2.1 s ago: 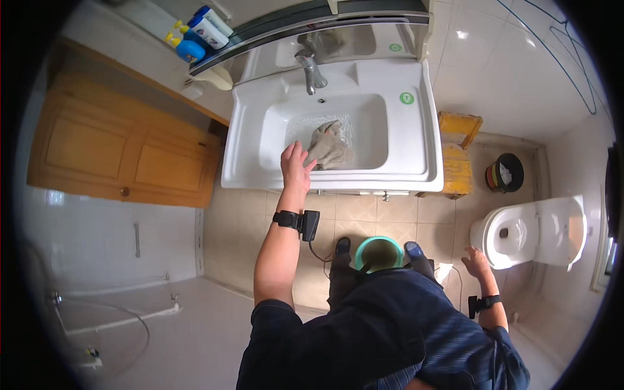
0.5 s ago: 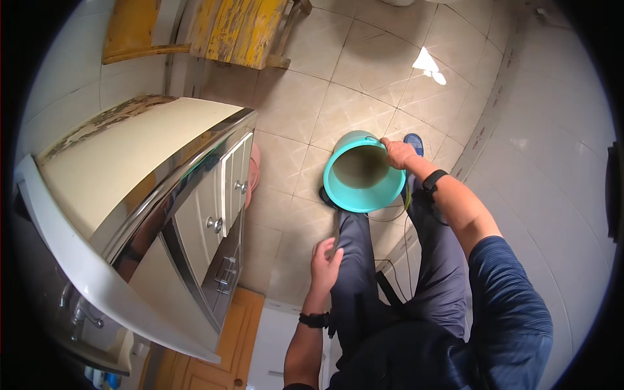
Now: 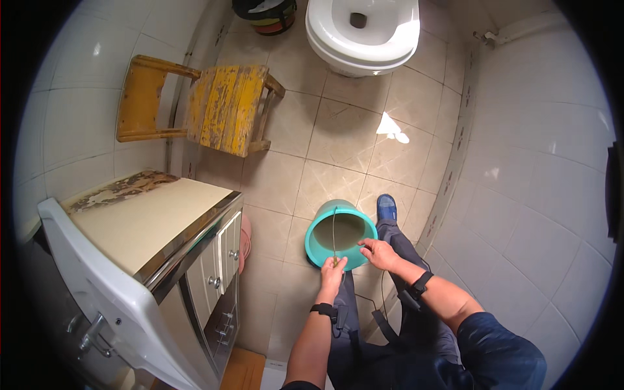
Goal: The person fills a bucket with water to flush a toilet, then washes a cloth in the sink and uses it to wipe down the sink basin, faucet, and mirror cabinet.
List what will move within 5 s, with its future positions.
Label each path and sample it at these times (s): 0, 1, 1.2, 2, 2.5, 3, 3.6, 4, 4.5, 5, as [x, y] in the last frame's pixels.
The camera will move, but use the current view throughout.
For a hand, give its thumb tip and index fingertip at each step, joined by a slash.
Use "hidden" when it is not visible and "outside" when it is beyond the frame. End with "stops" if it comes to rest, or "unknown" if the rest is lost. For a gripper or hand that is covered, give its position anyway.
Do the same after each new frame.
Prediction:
turquoise plastic bucket: [340, 235] [407, 165] [447, 91] outside outside outside outside outside outside outside
left hand: [346, 256]/[340, 259] [505, 206]/[480, 190] [526, 89]/[509, 81] outside outside outside outside outside outside outside
right hand: [361, 249]/[359, 242] [452, 190]/[451, 190] [489, 128]/[492, 134] [479, 18]/[484, 25] [471, 10]/[476, 18] [469, 5]/[474, 12] outside outside outside outside

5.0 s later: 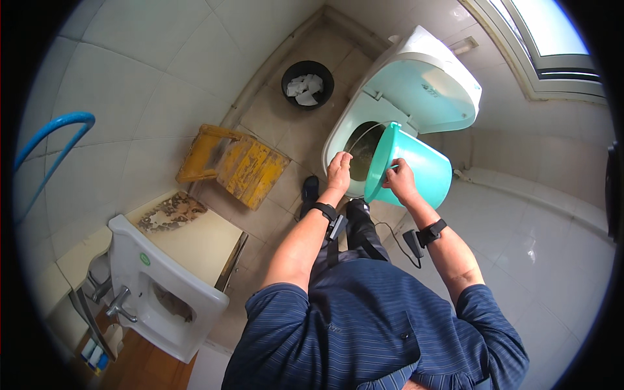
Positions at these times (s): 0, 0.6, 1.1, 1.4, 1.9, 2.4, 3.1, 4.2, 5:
turquoise plastic bucket: [409, 167] [417, 175] [417, 197] [420, 258] [367, 315] [326, 340] [332, 332] [336, 322] [336, 316]
left hand: [348, 151]/[350, 155] [344, 148]/[348, 154] [417, 216]/[416, 210] [397, 299]/[403, 295] [350, 332]/[353, 330] [343, 343]/[349, 339] [360, 341]/[365, 337] [350, 310]/[349, 292] [333, 308]/[333, 302]
right hand: [388, 168]/[389, 163] [396, 174]/[398, 167] [411, 221]/[411, 222] [401, 276]/[398, 275] [347, 319]/[343, 318] [310, 338]/[307, 335] [322, 342]/[320, 337] [324, 336]/[322, 331] [312, 334]/[304, 328]

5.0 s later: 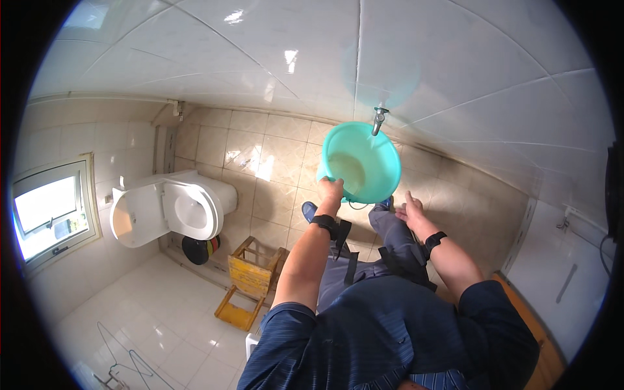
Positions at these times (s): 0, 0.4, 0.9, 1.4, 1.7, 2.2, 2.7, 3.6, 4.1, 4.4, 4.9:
turquoise plastic bucket: [360, 163] [364, 164] [359, 168] [359, 159] [366, 161] [364, 175] [358, 163] [296, 198] [217, 215] [170, 243] [150, 273]
left hand: [339, 179]/[333, 180] [352, 187]/[349, 192] [327, 171]/[306, 175] [342, 186]/[336, 181] [355, 192]/[345, 188] [339, 179]/[323, 175] [344, 182]/[337, 179] [315, 213]/[311, 204] [263, 212]/[262, 206] [209, 230]/[215, 226] [239, 294]/[244, 290]
right hand: [406, 187]/[406, 195] [375, 189]/[374, 201] [395, 175]/[394, 173] [411, 153]/[427, 152] [386, 185]/[387, 184] [405, 175]/[404, 169] [380, 126]/[388, 113] [416, 168]/[420, 172] [291, 197]/[266, 190] [229, 216]/[224, 213] [179, 242]/[177, 230]

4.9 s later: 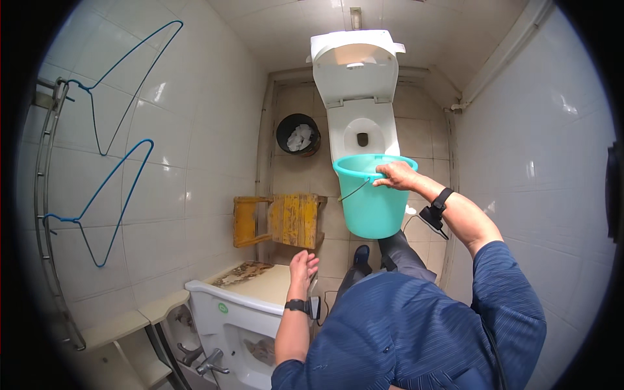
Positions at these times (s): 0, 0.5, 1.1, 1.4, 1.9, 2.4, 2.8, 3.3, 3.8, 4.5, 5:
turquoise plastic bucket: [374, 194] [363, 174] [361, 157] [366, 173] [410, 227] [427, 317] [432, 314] [431, 307] stops
left hand: [305, 250]/[306, 249] [320, 297]/[321, 298] [315, 285]/[316, 284] [309, 280]/[309, 278] [339, 269]/[337, 264] [388, 291]/[387, 284] [405, 304]/[404, 294] [407, 309]/[401, 301] [383, 284]/[380, 279] [372, 278]/[371, 273] [379, 245]/[378, 240]
right hand: [374, 183]/[383, 174] [362, 151]/[367, 154] [362, 142]/[367, 145] [363, 160]/[369, 158] [401, 245]/[404, 245] [398, 330]/[402, 329] [427, 374]/[434, 371] [421, 371]/[427, 368] [479, 326]/[476, 335] [474, 337]/[478, 338] [422, 374]/[421, 375]

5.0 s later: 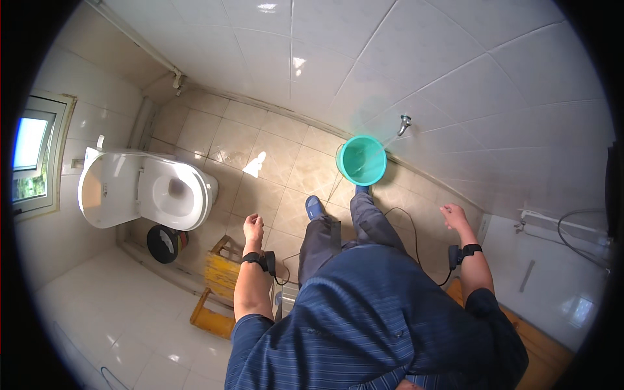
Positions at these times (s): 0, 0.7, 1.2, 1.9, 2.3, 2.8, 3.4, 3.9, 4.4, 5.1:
gray-beige cloth: [336, 358] [336, 358] [336, 358] [336, 358] [336, 358] [350, 346] [336, 340] [360, 362] [336, 348] [340, 341]
left hand: [259, 215]/[256, 213] [272, 254]/[270, 252] [306, 248]/[299, 246] [374, 336]/[362, 337] [361, 352]/[355, 353] [350, 356]/[350, 356] [340, 341]/[336, 349] [354, 360]/[343, 353] [347, 349]/[346, 353] [344, 343]/[345, 347]
right hand: [440, 206]/[444, 205] [422, 194]/[423, 191] [409, 182]/[409, 180] [355, 217]/[349, 211] [338, 362]/[327, 364] [346, 343]/[339, 348] [318, 345]/[316, 352] [372, 372]/[362, 370] [316, 353]/[305, 360] [330, 342]/[329, 347]

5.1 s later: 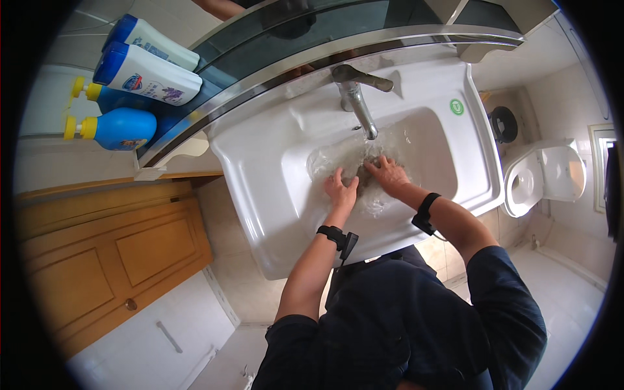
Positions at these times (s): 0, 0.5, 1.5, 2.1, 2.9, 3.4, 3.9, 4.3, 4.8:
gray-beige cloth: [367, 181] [387, 197] [380, 172] [380, 181] [338, 183] [371, 177] [362, 183] [316, 165] [275, 133]
left hand: [354, 178]/[341, 166] [361, 183]/[366, 172] [349, 158]/[343, 153] [355, 190]/[359, 164] [329, 165]/[346, 164] [359, 185]/[353, 159] [346, 159]/[340, 163] [302, 164]/[301, 155] [299, 200]/[285, 182]
right hand: [380, 175]/[369, 160] [372, 181]/[366, 167] [408, 138]/[408, 135] [396, 165]/[375, 156] [321, 182]/[330, 171] [385, 168]/[382, 144] [352, 173]/[353, 167] [303, 131]/[305, 133] [257, 130]/[254, 123]

